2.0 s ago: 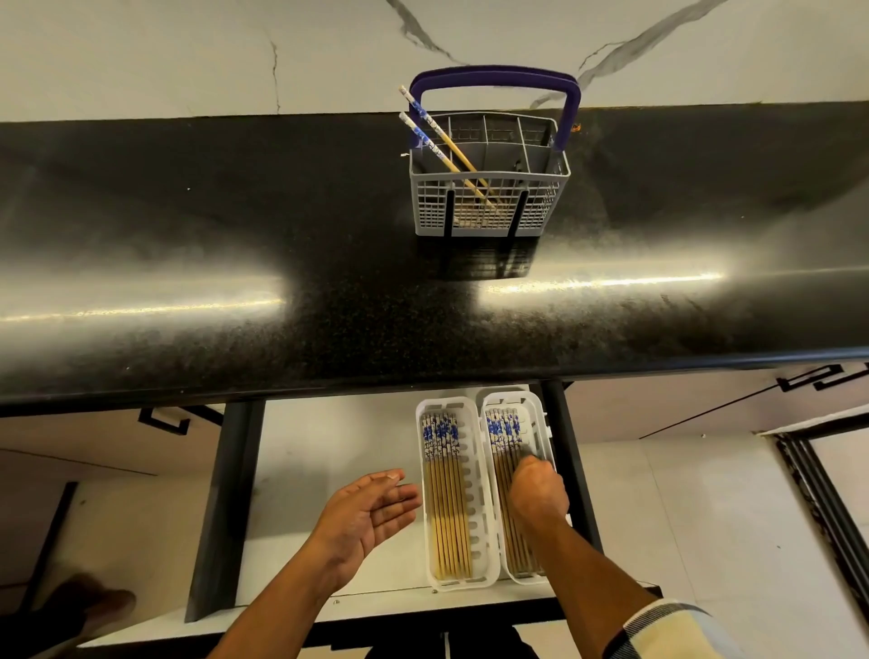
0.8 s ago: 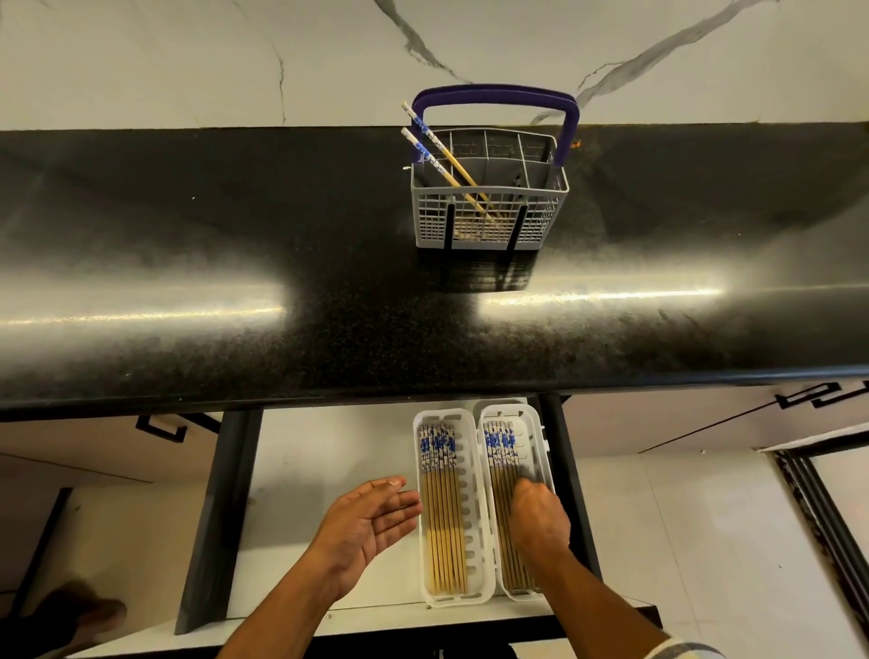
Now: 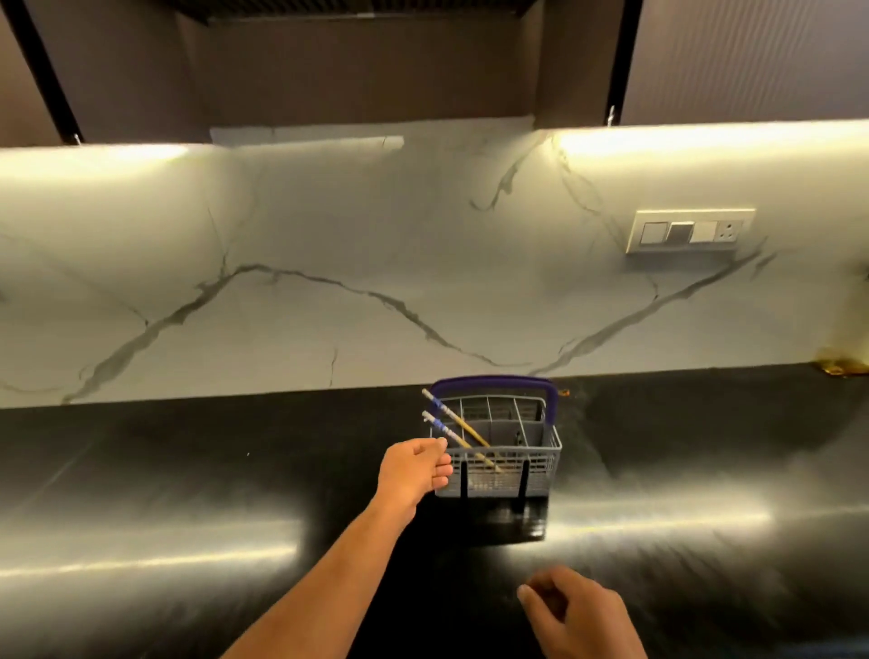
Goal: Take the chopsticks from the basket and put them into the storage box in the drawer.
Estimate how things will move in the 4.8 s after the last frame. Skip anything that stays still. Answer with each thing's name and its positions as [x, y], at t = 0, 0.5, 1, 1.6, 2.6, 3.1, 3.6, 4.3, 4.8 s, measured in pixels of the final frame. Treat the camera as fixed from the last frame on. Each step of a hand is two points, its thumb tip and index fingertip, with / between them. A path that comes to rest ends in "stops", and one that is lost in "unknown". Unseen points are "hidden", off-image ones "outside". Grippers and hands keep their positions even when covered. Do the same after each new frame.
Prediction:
wooden chopstick with blue-white top: [463, 443] [461, 427] [448, 414] [464, 312] [482, 266] [480, 272] [478, 268] [415, 270] [398, 531]
wooden chopstick with blue-white top: [459, 420] [459, 415] [452, 417] [466, 319] [490, 269] [489, 274] [495, 270] [525, 294] [546, 545]
left hand: [444, 441]/[450, 447] [436, 400]/[444, 409] [438, 391]/[436, 390] [449, 245]/[452, 243] [491, 236]/[507, 231] [485, 240]/[503, 233] [477, 231]/[501, 236] [411, 241]/[438, 241] [396, 515]/[421, 511]
right hand: [507, 584]/[516, 593] [468, 398]/[461, 397] [456, 416]/[454, 421] [465, 313]/[458, 317] [493, 255]/[474, 262] [489, 260]/[474, 267] [499, 249]/[477, 264] [535, 279]/[517, 285] [550, 561]/[536, 564]

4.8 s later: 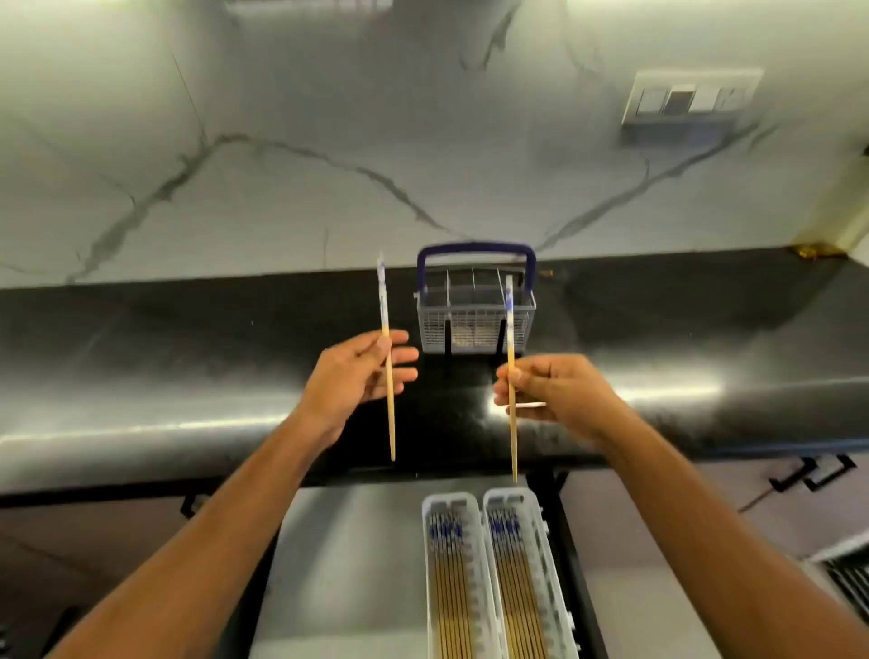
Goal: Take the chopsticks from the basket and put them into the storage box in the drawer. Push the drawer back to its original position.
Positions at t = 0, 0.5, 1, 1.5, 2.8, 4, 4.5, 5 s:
wooden chopstick with blue-white top: [387, 359] [457, 560] [468, 585] hidden hidden hidden hidden hidden
wooden chopstick with blue-white top: [512, 378] [536, 555] [542, 578] hidden hidden hidden hidden hidden
white drawer with dark rails: [414, 584] [414, 584] [414, 584] [414, 584] [414, 584] [406, 572] [400, 515] [399, 504]
left hand: [385, 344]/[405, 342] [461, 566]/[461, 554] [478, 572]/[478, 570] [466, 571]/[465, 570] [471, 581]/[474, 580] outside [355, 558]/[357, 488] [351, 510]/[364, 442]
right hand: [510, 377]/[500, 381] [535, 561]/[529, 573] [546, 580]/[542, 579] [532, 569]/[534, 569] [528, 579]/[528, 582] outside/[581, 639] [574, 515]/[573, 481] [567, 492]/[559, 438]

